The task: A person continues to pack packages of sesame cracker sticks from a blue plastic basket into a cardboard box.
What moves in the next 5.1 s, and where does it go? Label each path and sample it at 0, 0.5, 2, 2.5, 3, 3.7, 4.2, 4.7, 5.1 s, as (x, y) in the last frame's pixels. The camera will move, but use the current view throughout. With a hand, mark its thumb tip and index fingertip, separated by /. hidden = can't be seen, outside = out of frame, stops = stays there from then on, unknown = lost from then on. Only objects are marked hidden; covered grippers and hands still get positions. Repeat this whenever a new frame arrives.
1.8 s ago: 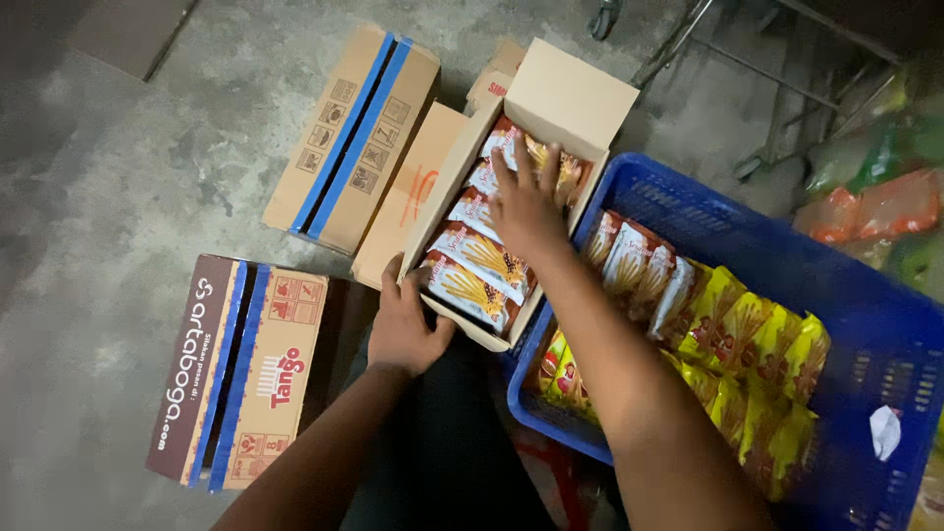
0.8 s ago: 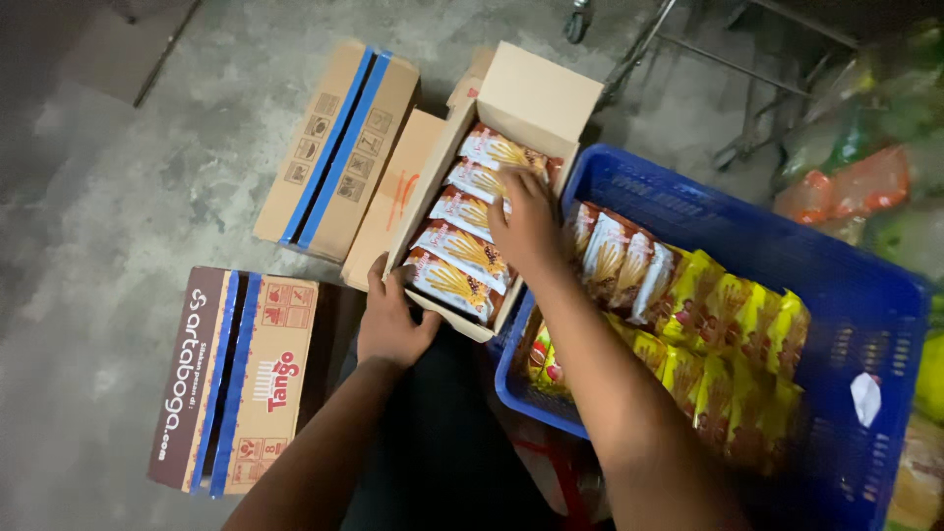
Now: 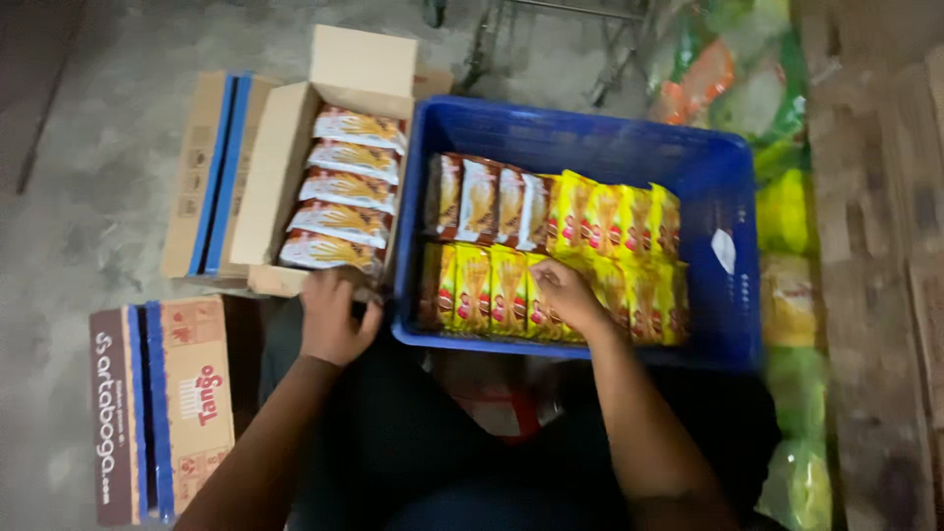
brown and white cracker pack: (535, 212) (535, 212) (556, 213) (489, 261) (322, 251) (314, 251) (321, 253) (316, 253) (331, 255)
left hand: (371, 306)/(363, 288) (450, 304)/(444, 303) (443, 303)/(443, 296) (314, 302)/(283, 270) (312, 304)/(258, 259) (310, 291)/(259, 254) (311, 288)/(265, 256) (306, 292)/(265, 256) (296, 298)/(264, 266)
right hand: (539, 275)/(528, 270) (564, 248)/(552, 241) (557, 242)/(572, 214) (497, 288)/(498, 258) (347, 273)/(315, 252) (310, 266)/(283, 252) (296, 290)/(278, 252) (310, 265)/(294, 257) (466, 266)/(453, 262)

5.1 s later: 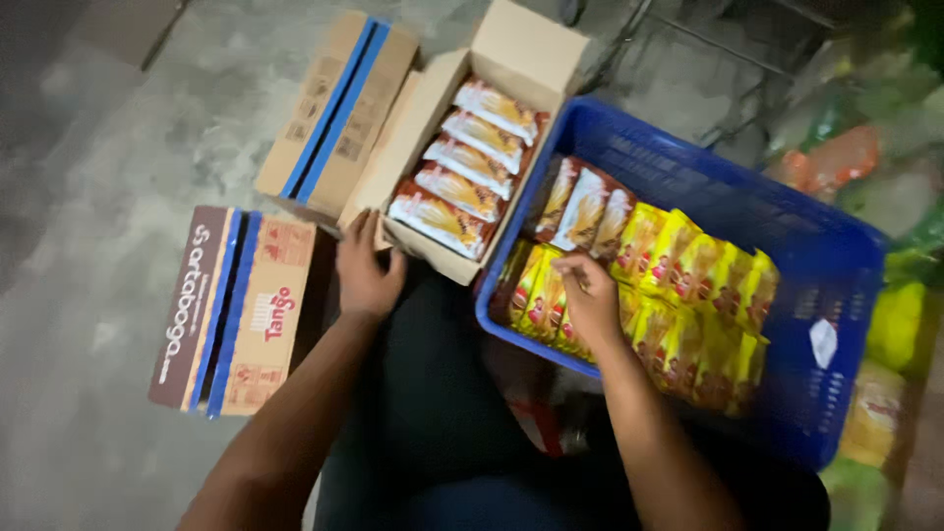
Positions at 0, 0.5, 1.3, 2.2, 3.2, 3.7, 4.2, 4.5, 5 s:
brown and white cracker pack: (612, 223) (612, 223) (612, 223) (619, 247) (482, 212) (445, 182) stops
left hand: (396, 250)/(377, 210) (550, 311)/(545, 303) (551, 307)/(530, 316) (550, 307)/(524, 313) (402, 250)/(370, 250) (400, 243)/(372, 245) (396, 249)/(367, 251) (512, 285)/(484, 286) (404, 251)/(374, 251)
right hand: (566, 271)/(554, 264) (616, 288)/(612, 279) (569, 271)/(575, 235) (604, 265)/(634, 253) (503, 240)/(490, 216) (466, 203)/(443, 181) (444, 216)/(431, 183) (367, 209)/(348, 172) (502, 213)/(487, 206)

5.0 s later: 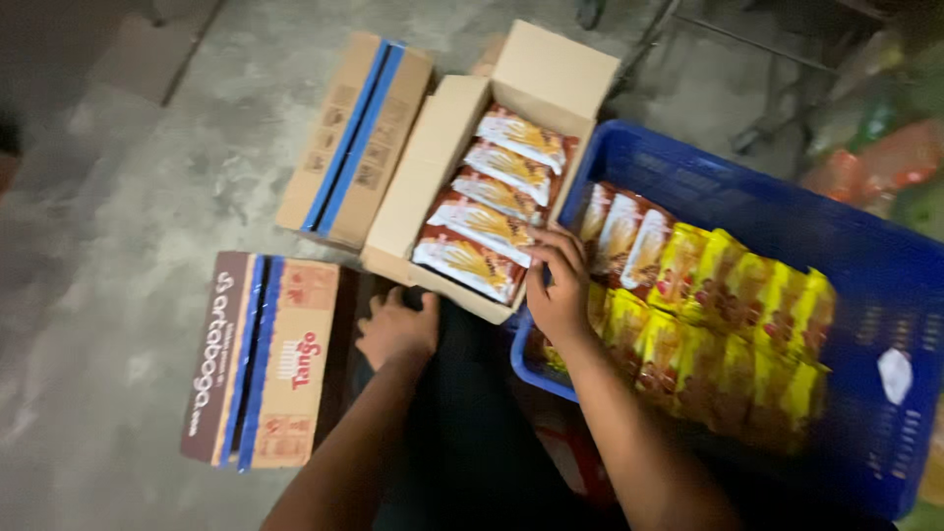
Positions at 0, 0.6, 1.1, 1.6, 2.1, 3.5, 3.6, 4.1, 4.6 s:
brown and white cracker pack: (646, 248) (646, 248) (646, 248) (646, 248) (664, 268) (470, 184) stops
right hand: (536, 257)/(520, 252) (666, 322)/(654, 316) (657, 295)/(661, 279) (637, 292)/(635, 269) (659, 288)/(691, 278) (487, 215)/(462, 182) (477, 211)/(463, 180) (435, 219)/(447, 173) (448, 230)/(461, 184)

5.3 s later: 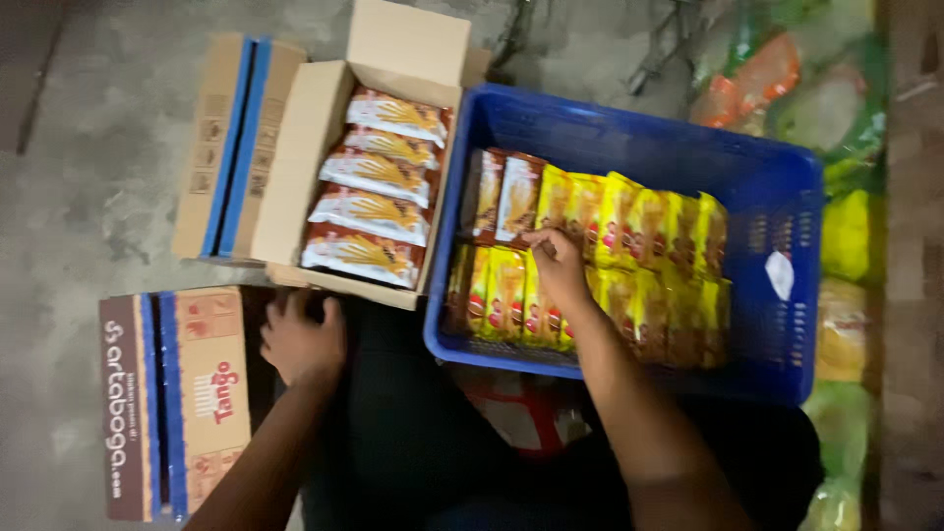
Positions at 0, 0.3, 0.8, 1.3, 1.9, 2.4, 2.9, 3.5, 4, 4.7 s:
brown and white cracker pack: (518, 198) (518, 198) (518, 198) (520, 203) (549, 218) (550, 205) (386, 135) stops
left hand: (328, 304)/(308, 298) (457, 331)/(455, 327) (461, 291)/(460, 277) (463, 289)/(457, 278) (465, 288)/(458, 276) (470, 287)/(461, 277) (470, 283)/(463, 274) (475, 285)/(466, 276) (468, 279)/(462, 278) (471, 286)/(466, 278)
right hand: (535, 250)/(525, 241) (538, 252)/(539, 234) (519, 265)/(513, 240) (515, 259)/(516, 242) (539, 258)/(550, 230) (553, 239)/(564, 204) (413, 164)/(380, 130) (407, 153)/(372, 124) (404, 156)/(388, 146) (544, 239)/(543, 225)

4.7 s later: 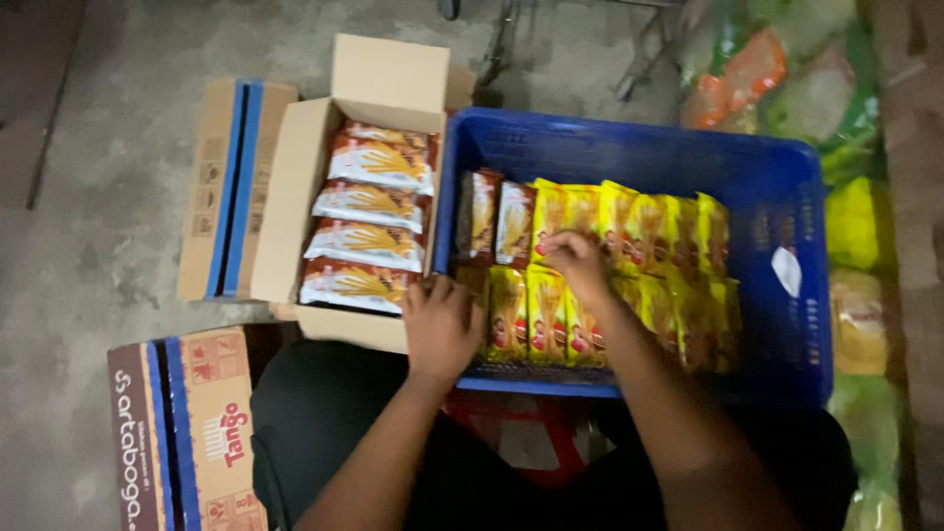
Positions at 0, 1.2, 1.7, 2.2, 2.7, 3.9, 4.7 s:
open cardboard box: (367, 214) (367, 214) (359, 213) (389, 219) (388, 211) (390, 205) (348, 202)
brown and white cracker pack: (515, 223) (545, 228) (550, 226) (430, 137) (362, 122) (373, 129) (373, 129)
left hand: (473, 308)/(467, 300) (471, 305)/(463, 300) (316, 245)/(318, 236) (293, 231)/(299, 229) (289, 232)/(302, 226) (294, 228)/(304, 231) (269, 247)/(282, 244)
right hand: (545, 254)/(543, 239) (541, 268)/(554, 235) (561, 258)/(564, 225) (459, 176)/(427, 134) (386, 160)/(356, 122) (508, 238)/(492, 229) (526, 295)/(513, 263)

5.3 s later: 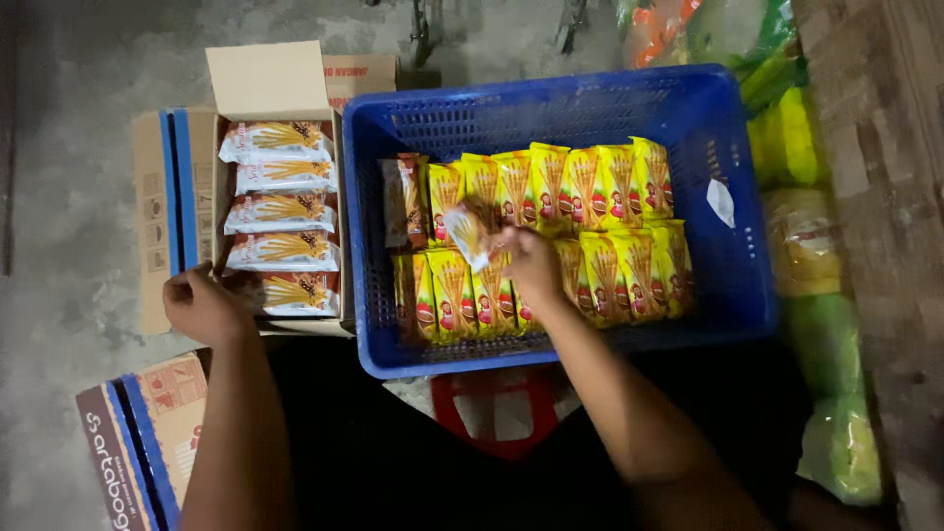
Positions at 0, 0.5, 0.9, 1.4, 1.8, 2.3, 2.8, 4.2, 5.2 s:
brown and white cracker pack: (472, 232) (479, 243) (473, 231) (262, 286) (255, 291) (253, 293) (272, 294) stops
brown and white cracker pack: (406, 201) (406, 201) (406, 201) (406, 201) (406, 201) (406, 201) (406, 201) (441, 221) (249, 207)
left hand: (195, 280)/(204, 271) (189, 282)/(197, 270) (175, 275)/(192, 265) (206, 273)/(217, 271) (225, 282)/(234, 256) (222, 278)/(237, 254) (215, 263)/(230, 253) (216, 267)/(231, 268) (219, 266)/(229, 261)
right hand: (504, 254)/(492, 246) (470, 270)/(488, 230) (477, 268)/(468, 229) (282, 301)/(232, 293) (248, 321)/(208, 301) (257, 332)/(217, 300) (419, 243)/(404, 240) (445, 253)/(452, 220) (230, 243)/(212, 199)

